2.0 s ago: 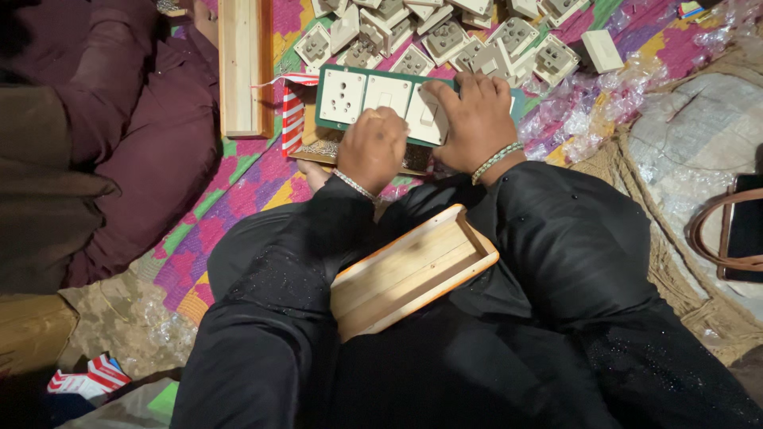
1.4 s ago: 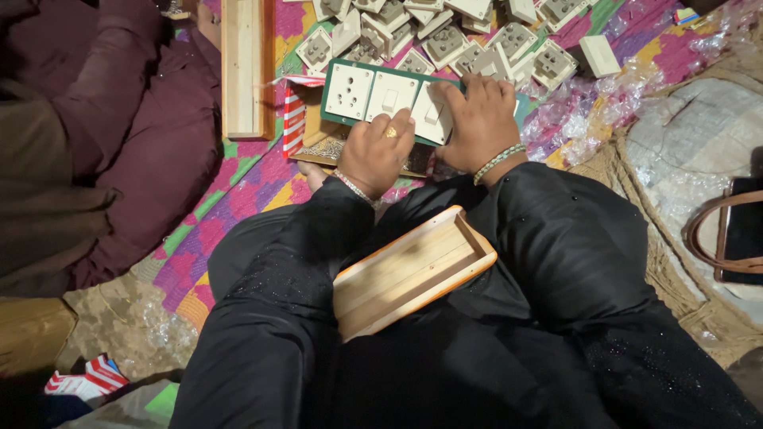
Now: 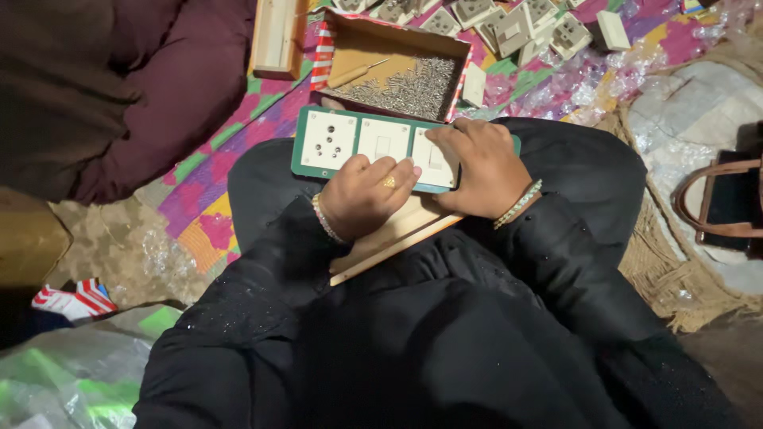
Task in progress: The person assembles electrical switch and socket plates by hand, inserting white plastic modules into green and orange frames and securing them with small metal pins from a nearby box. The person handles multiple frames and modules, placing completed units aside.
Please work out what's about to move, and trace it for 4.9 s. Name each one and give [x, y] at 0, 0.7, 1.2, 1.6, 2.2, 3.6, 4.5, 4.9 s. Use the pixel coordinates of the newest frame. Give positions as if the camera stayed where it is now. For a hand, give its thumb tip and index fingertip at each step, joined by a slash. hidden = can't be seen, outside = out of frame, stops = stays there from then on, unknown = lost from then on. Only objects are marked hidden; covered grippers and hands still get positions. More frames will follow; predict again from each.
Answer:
green switch plate with white modules: [409, 150] [410, 178] [382, 189] [385, 205] [387, 199] [536, 114] [503, 124] [497, 129]
orange-sided wooden box: [393, 232] [393, 232] [393, 232] [399, 213] [395, 198] [500, 140] hidden hidden
left hand: [402, 184]/[411, 168] [393, 221]/[385, 143] [361, 245]/[346, 168] [366, 255]/[351, 190] [368, 256]/[355, 182] [491, 120]/[536, 74] [471, 110]/[465, 94] [366, 116]/[362, 110]
right hand: [440, 197]/[432, 134] [441, 218]/[429, 161] [422, 226]/[397, 155] [436, 232]/[389, 173] [449, 150]/[452, 128] [602, 120]/[632, 102] [532, 158]/[567, 118] [566, 145]/[582, 128]

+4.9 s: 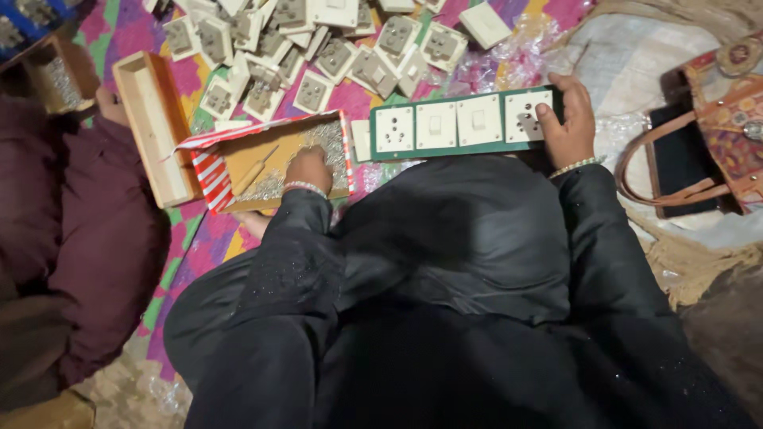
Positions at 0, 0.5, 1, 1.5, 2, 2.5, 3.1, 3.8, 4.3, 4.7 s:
green switch plate with white modules: [458, 124] [453, 121] [456, 118] [460, 117] [457, 117] [455, 121] [455, 120] [464, 108] [470, 105] [467, 115]
left hand: [328, 166]/[322, 161] [326, 130]/[323, 131] [448, 98]/[451, 99] [458, 101]/[458, 101] [452, 105]/[451, 96] [315, 120]/[310, 118] [314, 138]/[309, 142] [488, 86]/[489, 85] [494, 102]/[499, 96] [464, 102]/[473, 90]
right hand: [541, 108]/[553, 81] [540, 105]/[552, 84] [536, 104]/[553, 90] [534, 104]/[552, 90] [534, 104]/[551, 91] [547, 103]/[552, 93] [546, 98]/[552, 89] stops

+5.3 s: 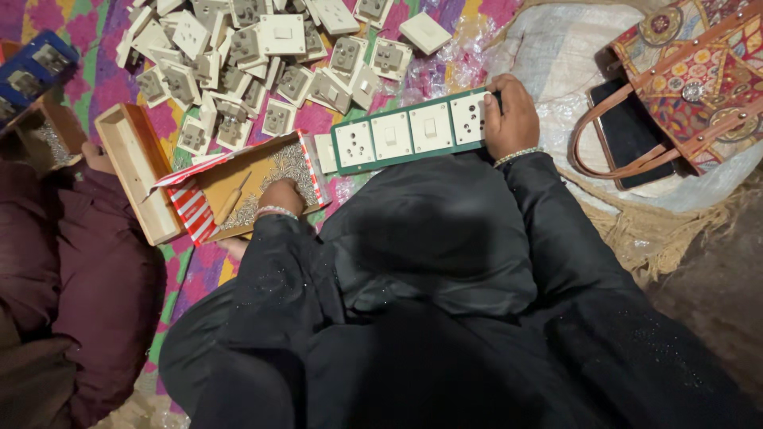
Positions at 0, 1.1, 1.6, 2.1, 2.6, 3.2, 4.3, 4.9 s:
green switch plate with white modules: [410, 131] [408, 129] [411, 123] [414, 119] [419, 123] [419, 105] [327, 310] [335, 300]
orange-sided wooden box: hidden hidden hidden hidden hidden [418, 109] [323, 297] [331, 280]
left hand: [298, 195]/[296, 191] [410, 131]/[412, 127] [445, 131]/[444, 127] [446, 143]/[455, 131] [434, 159]/[459, 123] [403, 132]/[420, 61] [240, 238]/[238, 213] [278, 178]/[285, 173]
right hand: [490, 97]/[494, 90] [485, 97]/[490, 87] [492, 93]/[498, 83] [495, 90]/[500, 78] [501, 88]/[505, 79] [528, 69]/[531, 50] [412, 270]/[405, 239] [418, 265]/[415, 232]

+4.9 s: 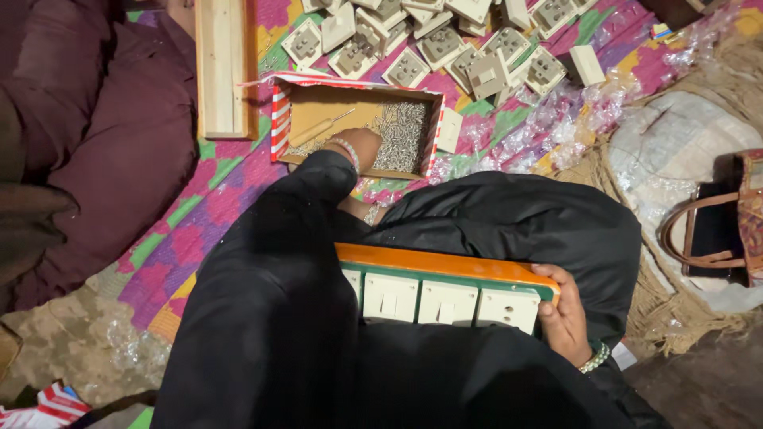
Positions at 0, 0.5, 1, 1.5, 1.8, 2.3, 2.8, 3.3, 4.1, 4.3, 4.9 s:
green switch plate with white modules: [418, 302] [422, 287] [417, 289] [422, 291] [420, 288] [417, 277] [417, 273] [413, 270] [418, 280] stops
small bunch of metal screws: hidden [359, 118] [391, 201] [442, 293] [411, 301] [348, 332] hidden hidden hidden hidden hidden
left hand: [366, 151]/[371, 148] [361, 106]/[365, 111] [389, 200]/[393, 205] [439, 294]/[452, 297] [407, 300]/[420, 305] [349, 336]/[350, 332] [373, 333]/[368, 331] [394, 334]/[380, 339] [466, 267]/[465, 252] [470, 264]/[466, 259] [484, 280]/[485, 272]
right hand: [543, 304]/[537, 271] [543, 284]/[534, 255] [539, 283]/[536, 254] [534, 277]/[530, 254] [536, 276]/[532, 253] [533, 269]/[528, 249] [532, 263]/[525, 245] [532, 256]/[527, 237] [524, 258]/[518, 236] stops

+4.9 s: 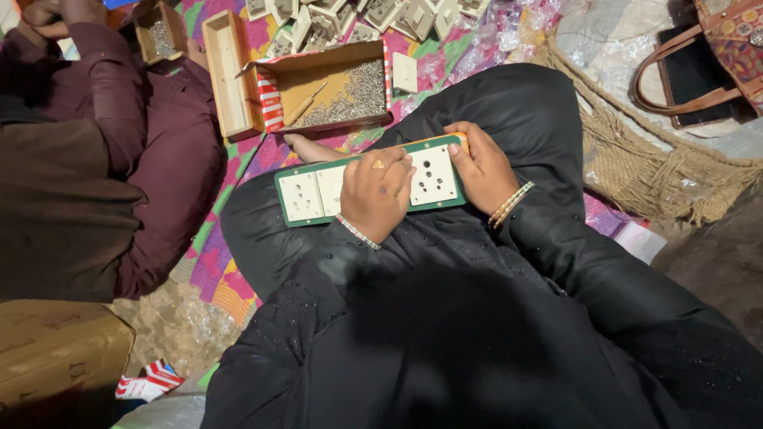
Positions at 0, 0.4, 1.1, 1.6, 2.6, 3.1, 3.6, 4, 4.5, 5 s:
left hand: [413, 168]/[409, 157] [407, 179]/[412, 154] [358, 193]/[348, 192] [339, 252]/[347, 239] [360, 237]/[359, 237] [360, 247]/[365, 242] [368, 297]/[376, 287] [350, 330]/[364, 313] [319, 320]/[341, 315] [293, 351]/[314, 338]

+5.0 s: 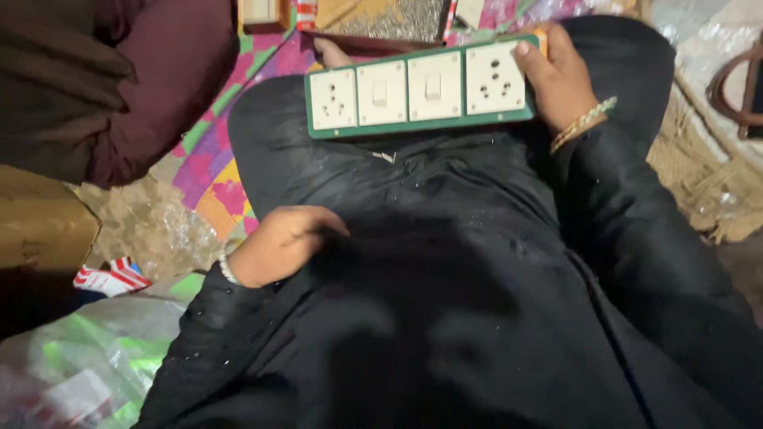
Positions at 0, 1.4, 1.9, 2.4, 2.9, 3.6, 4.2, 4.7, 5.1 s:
left hand: [320, 244]/[343, 236] [380, 157]/[378, 155] [462, 103]/[460, 100] [469, 104]/[469, 102] [463, 125]/[473, 96] [403, 168]/[401, 161] [386, 161]/[385, 160] [484, 104]/[487, 94] [518, 104]/[512, 94]

